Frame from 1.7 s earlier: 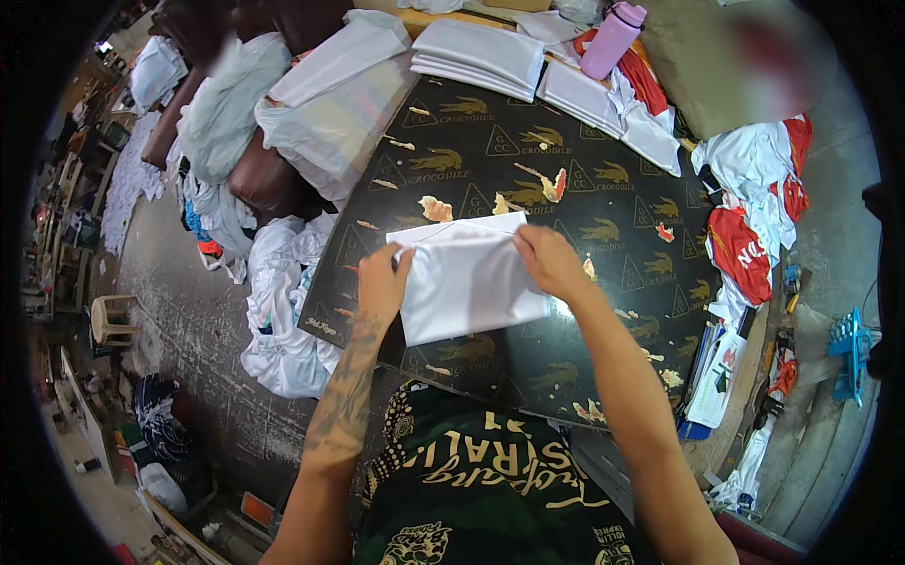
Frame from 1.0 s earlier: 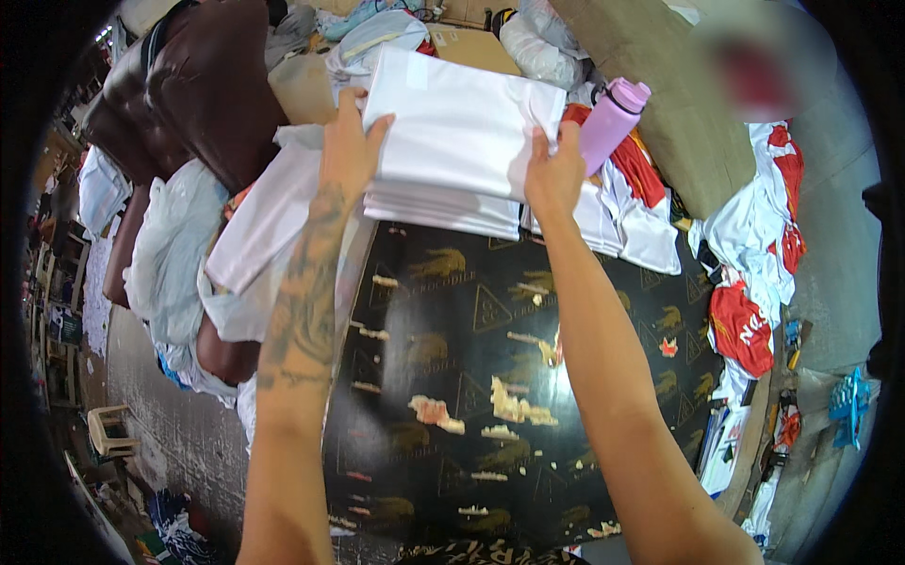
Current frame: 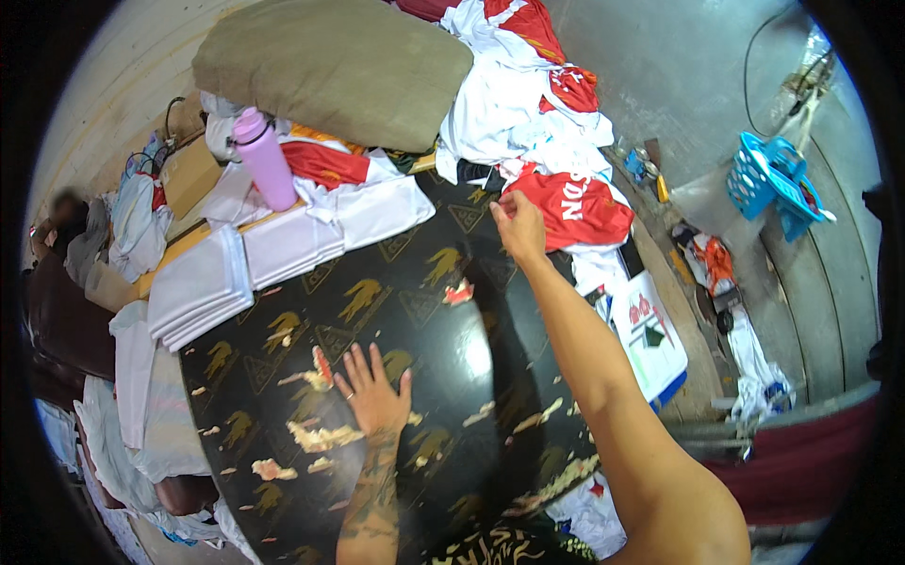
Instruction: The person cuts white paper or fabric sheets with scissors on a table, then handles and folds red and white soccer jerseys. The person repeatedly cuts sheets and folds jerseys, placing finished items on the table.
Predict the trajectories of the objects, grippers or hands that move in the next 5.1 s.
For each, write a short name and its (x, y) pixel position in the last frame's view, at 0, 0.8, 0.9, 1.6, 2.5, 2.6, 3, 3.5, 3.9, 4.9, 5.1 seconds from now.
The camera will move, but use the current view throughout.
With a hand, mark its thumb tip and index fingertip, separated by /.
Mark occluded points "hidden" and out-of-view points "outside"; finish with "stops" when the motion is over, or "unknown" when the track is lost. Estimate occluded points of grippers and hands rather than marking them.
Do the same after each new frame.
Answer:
red and white MANUEL 10 jersey back panel: (495, 85) (499, 84) (498, 86) (321, 547) outside outside (332, 555) (330, 535) (341, 546) stops
red and white TRESTON jersey front panel: (516, 49) (520, 51) (521, 53) (476, 498) (401, 430) (395, 436) (409, 414) (399, 361) stops
large green-handled scissors: hidden hidden hidden hidden (621, 412) (621, 412) (621, 412) (621, 412) (647, 430) (531, 503) (497, 503)
left hand: (404, 373)/(369, 348) (403, 392)/(365, 365) (402, 396)/(365, 368) (164, 507)/(153, 489) (311, 531)/(271, 521) (293, 513)/(255, 499) (244, 395)/(212, 378) (419, 498)/(365, 491) (526, 507)/(521, 504) (537, 517)/(534, 511) (540, 521)/(534, 510)
right hand: (497, 207)/(508, 205) (510, 99)/(517, 92) (513, 113)/(517, 109) (587, 411)/(555, 372) (531, 495)/(525, 457) (535, 517)/(527, 480) (491, 430)/(503, 403) (605, 426)/(619, 397) (638, 440)/(640, 435) (552, 522)/(571, 498) (520, 520)/(537, 494)

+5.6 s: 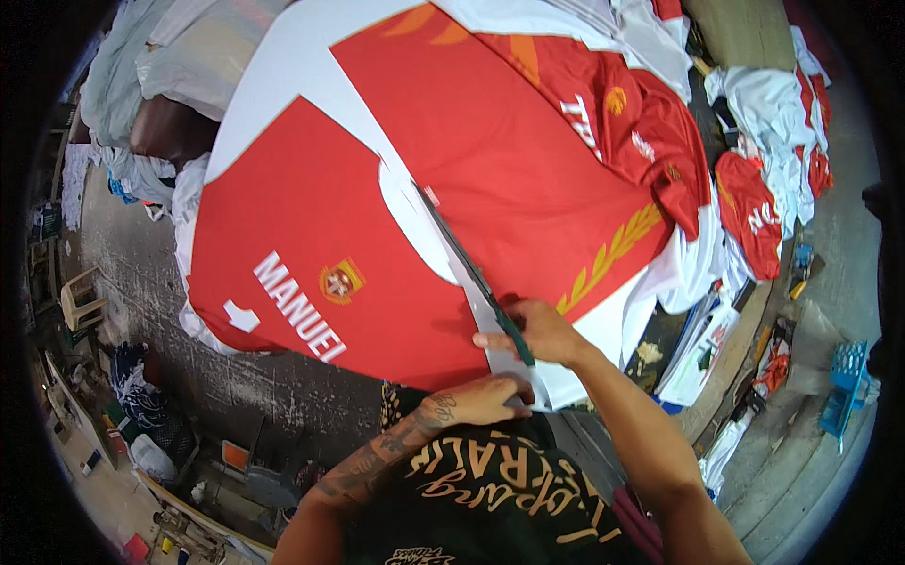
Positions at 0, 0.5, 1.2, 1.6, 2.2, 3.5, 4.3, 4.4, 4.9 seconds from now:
red and white MANUEL 10 jersey back panel: (311, 282) (327, 289) (307, 286) (350, 265) (469, 339) (443, 264) (497, 216) (501, 215) (473, 195)
red and white TRESTON jersey front panel: (516, 162) (516, 162) (516, 162) (516, 162) (558, 249) (798, 152) stops
large green-handled scissors: (488, 294) (428, 198) (385, 150) (693, 355) (689, 370) stops
left hand: (525, 413)/(524, 400) (538, 405)/(532, 409) (401, 325)/(401, 300) (482, 199)/(470, 165) (483, 374)/(457, 329) (310, 152)/(280, 115) (354, 19)/(340, 3) (307, 171)/(296, 165) (288, 313)/(311, 296)
right hand: (473, 342)/(509, 342) (408, 242)/(462, 267) (352, 175)/(397, 192) (664, 367)/(672, 373) (636, 313)/(636, 290) (605, 292)/(634, 269) (693, 222)/(713, 206) (633, 332)/(631, 342) (575, 395)/(573, 391)

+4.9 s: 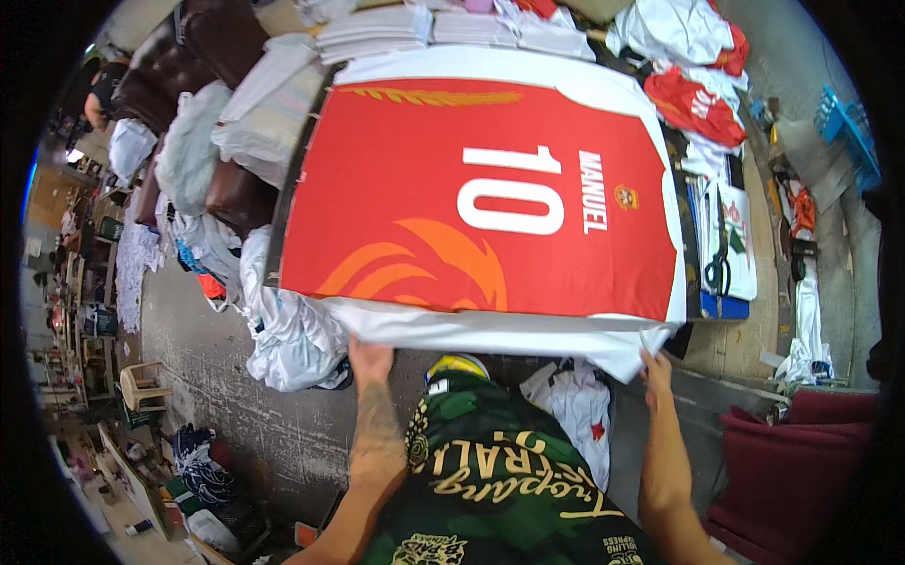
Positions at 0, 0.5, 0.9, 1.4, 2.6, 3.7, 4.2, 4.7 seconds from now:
red and white MANUEL 10 jersey back panel: (481, 198) (502, 213) (491, 208) (491, 205) (498, 191) (497, 178) stops
red and white TRESTON jersey front panel: (679, 31) (679, 31) (679, 31) (679, 31) (679, 31) (679, 31) outside outside
left hand: (349, 327)/(369, 316) (254, 244)/(258, 235) (316, 145)/(303, 150) (315, 126)/(302, 135) (410, 221)/(387, 201) (349, 189)/(330, 169) (481, 86)/(474, 62) outside
right hand: (641, 351)/(639, 351) (755, 277)/(757, 268) (680, 140)/(682, 150) (644, 119)/(661, 127) (686, 284)/(691, 291) (677, 65)/(684, 52) unknown

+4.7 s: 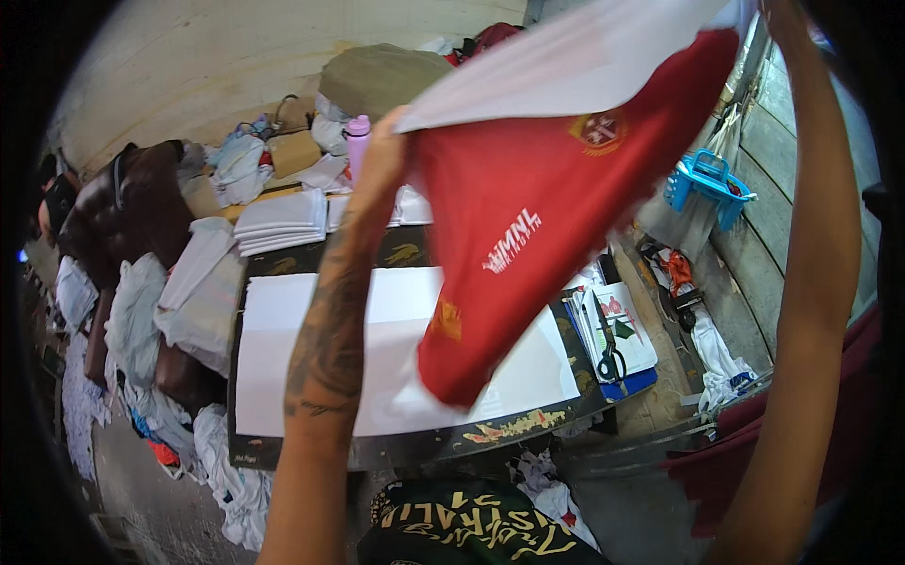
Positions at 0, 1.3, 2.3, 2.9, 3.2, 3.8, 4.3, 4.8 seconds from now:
red and white TRESTON jersey front panel: (544, 191) (501, 484) (416, 360) (394, 375) (382, 378) (390, 401) (403, 422) (409, 381)
left hand: (420, 115)/(431, 111) (397, 522)/(390, 499) (167, 332)/(162, 323) (255, 298)/(251, 290) (266, 354)/(252, 351) (342, 478)/(356, 467) (232, 513)/(219, 507) (261, 319)/(258, 328)

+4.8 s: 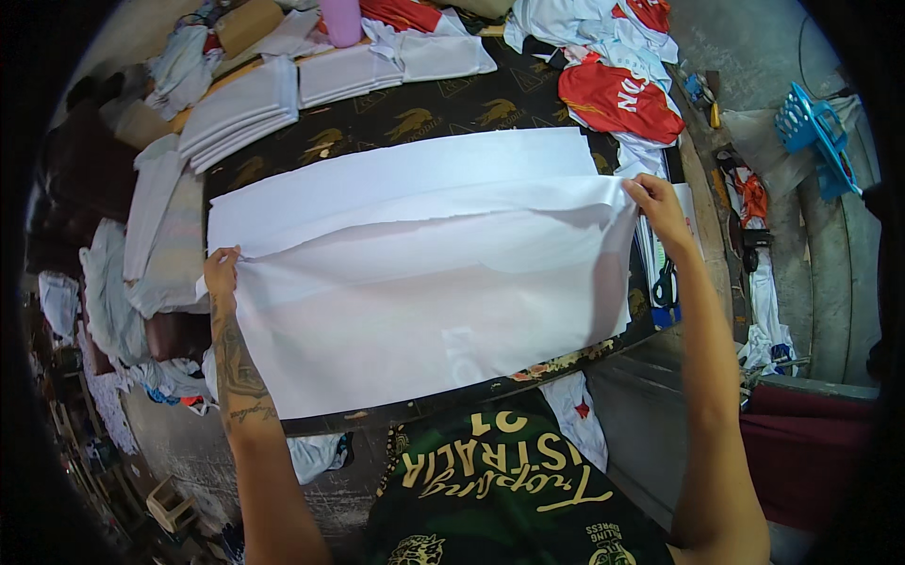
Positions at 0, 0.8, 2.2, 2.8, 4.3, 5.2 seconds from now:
red and white TRESTON jersey front panel: (431, 297) (434, 275) (410, 269) (388, 277) (459, 267) (442, 270)
left hand: (237, 244)/(237, 255) (274, 204)/(255, 198) (257, 233)/(246, 219) (240, 385)/(238, 389) (538, 173)/(548, 170) (451, 366)/(449, 354)
right hand: (623, 183)/(630, 200) (573, 165)/(581, 165) (640, 310)/(650, 316) (654, 285)/(663, 295) (612, 346)/(615, 345) (609, 289)/(615, 301)

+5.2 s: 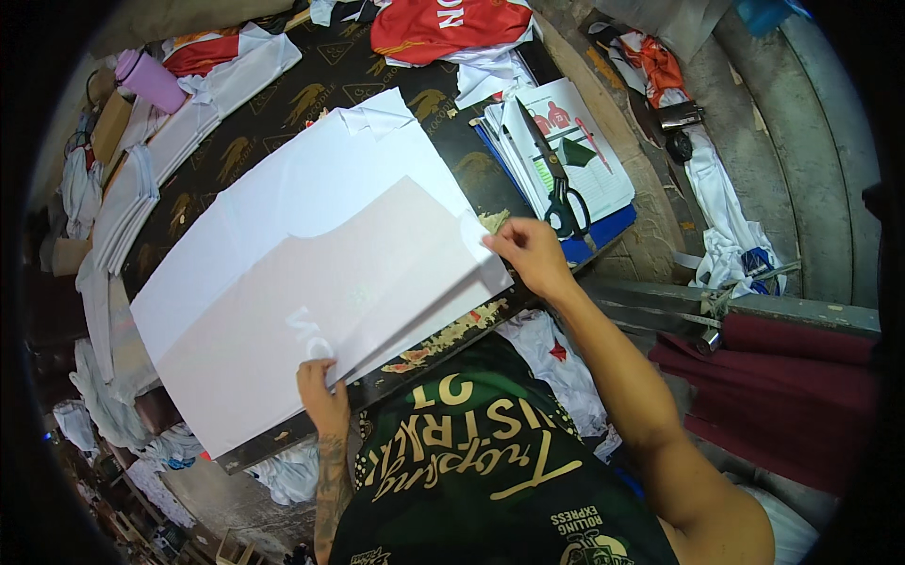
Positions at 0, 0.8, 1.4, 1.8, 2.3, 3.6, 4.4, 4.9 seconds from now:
large green-handled scissors: (556, 177) (558, 180) (542, 382) (506, 341) (480, 317) (493, 254) (499, 159) (467, 146)
left hand: (342, 371)/(335, 361) (412, 340)/(410, 320) (454, 295)/(455, 288) (438, 316)/(446, 306) (439, 321)/(450, 312) (445, 294)/(455, 277) (451, 250)/(435, 222) (453, 252)/(439, 226)
right hand: (482, 241)/(498, 251) (559, 218)/(570, 203) (537, 418)/(540, 402) (493, 383)/(500, 375) (456, 385)/(475, 379) (497, 304)/(529, 305) (535, 179)/(552, 165) (515, 153)/(515, 123)

